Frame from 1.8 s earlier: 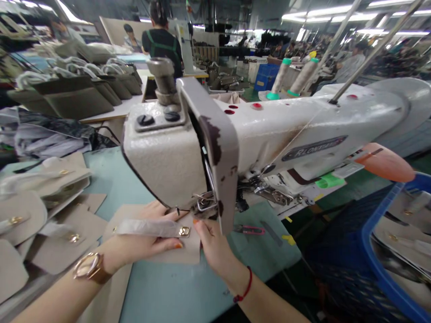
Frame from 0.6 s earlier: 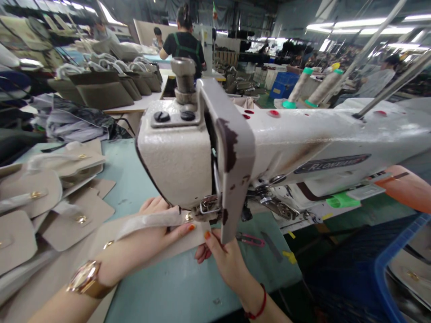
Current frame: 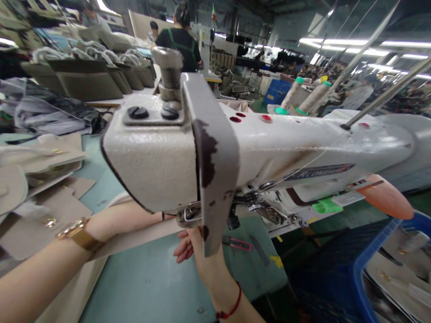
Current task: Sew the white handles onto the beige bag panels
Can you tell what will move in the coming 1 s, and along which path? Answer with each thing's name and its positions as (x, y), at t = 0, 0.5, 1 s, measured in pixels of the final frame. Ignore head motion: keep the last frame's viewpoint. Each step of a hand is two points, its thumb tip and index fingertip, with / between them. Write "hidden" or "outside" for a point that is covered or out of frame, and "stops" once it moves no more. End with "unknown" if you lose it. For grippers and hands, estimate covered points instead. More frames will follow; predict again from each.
beige bag panel with white handle: (140, 235) (136, 235) (120, 239)
right hand: (191, 218)/(177, 237) (185, 217)/(175, 235) (182, 271)/(181, 285)

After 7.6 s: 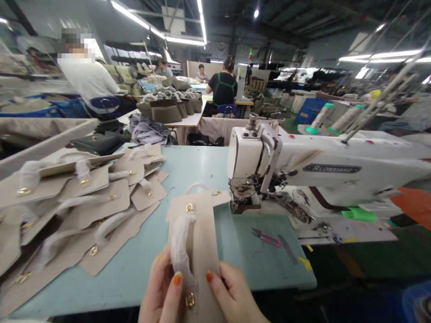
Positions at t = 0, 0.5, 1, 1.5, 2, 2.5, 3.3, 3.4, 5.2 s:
beige bag panel with white handle: (193, 256) (208, 218) (214, 198) (213, 198) (214, 200) (214, 194) (211, 194) (210, 194) (203, 220)
left hand: (178, 270)/(175, 250) (204, 225)/(200, 221) (211, 197)/(209, 194) (214, 193)/(210, 191) (214, 194)/(211, 191) (218, 205)/(215, 213) (218, 201)/(215, 208) (217, 202)/(214, 208) (220, 254)/(214, 245)
right hand: (207, 274)/(199, 286) (225, 243)/(221, 249) (230, 210)/(227, 228) (226, 206)/(220, 220) (230, 206)/(225, 220) (230, 206)/(224, 224) (230, 202)/(219, 218) (229, 201)/(219, 217) (234, 213)/(240, 226)

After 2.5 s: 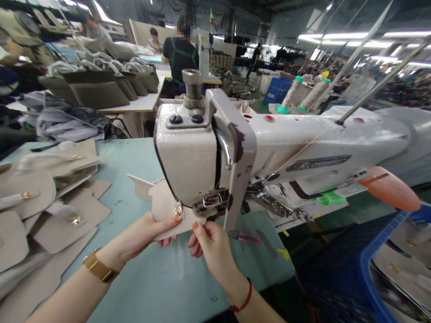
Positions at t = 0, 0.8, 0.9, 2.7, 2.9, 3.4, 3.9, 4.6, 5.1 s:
beige bag panel with white handle: (141, 187) (141, 187) (141, 187) (141, 187) (97, 311) (138, 247) (162, 209) (82, 250) (68, 263)
beige bag panel with white handle: (172, 208) (167, 208) (167, 208) (156, 254) (153, 247) (174, 246) (169, 248) stops
pink thread snips: (245, 238) (245, 238) (245, 238) (245, 238) (245, 238) (245, 238) (243, 235) (188, 223) (247, 249)
left hand: (180, 221)/(178, 232) (180, 216)/(177, 224) (179, 216)/(177, 223) (190, 282)/(184, 267) (150, 287)/(153, 286) unknown
right hand: (195, 220)/(191, 243) (195, 214)/(184, 236) (195, 213)/(184, 235) (202, 229)/(211, 243) (200, 237)/(191, 237) (213, 238)/(206, 237) (256, 241)/(248, 235) (194, 228)/(199, 224) (244, 247)/(241, 249)

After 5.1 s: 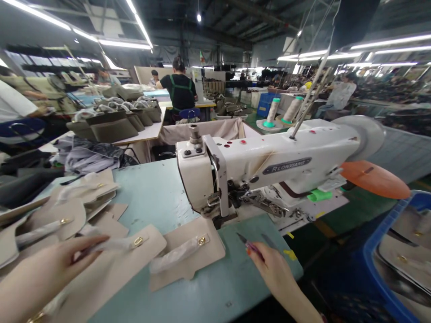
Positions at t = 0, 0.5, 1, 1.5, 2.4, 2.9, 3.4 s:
beige bag panel with white handle: (187, 253) (186, 249) (177, 257) (158, 258) (160, 252) (163, 246) (161, 244)
pink thread snips: (251, 248) (244, 234) stops
right hand: (249, 248)/(247, 252) (230, 237)/(222, 242) (214, 237)/(205, 247) (217, 243)/(205, 251) (211, 229)/(211, 244) (209, 231)/(207, 247) (212, 238)/(206, 254)

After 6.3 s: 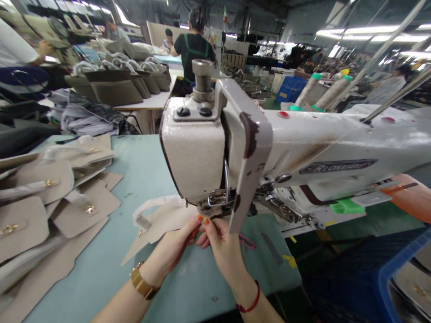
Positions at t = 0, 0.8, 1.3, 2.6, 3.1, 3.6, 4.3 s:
beige bag panel with white handle: (160, 227) (158, 226) (166, 249) (171, 268) (203, 279) (198, 283) (201, 285)
left hand: (200, 217)/(198, 233) (200, 208)/(191, 224) (202, 211)/(198, 227) unknown
right hand: (206, 220)/(199, 236) (204, 263)/(204, 280) (207, 264)/(205, 279) (199, 224)/(204, 242) (207, 223)/(217, 237) (210, 254)/(205, 264) (210, 250)/(218, 268)

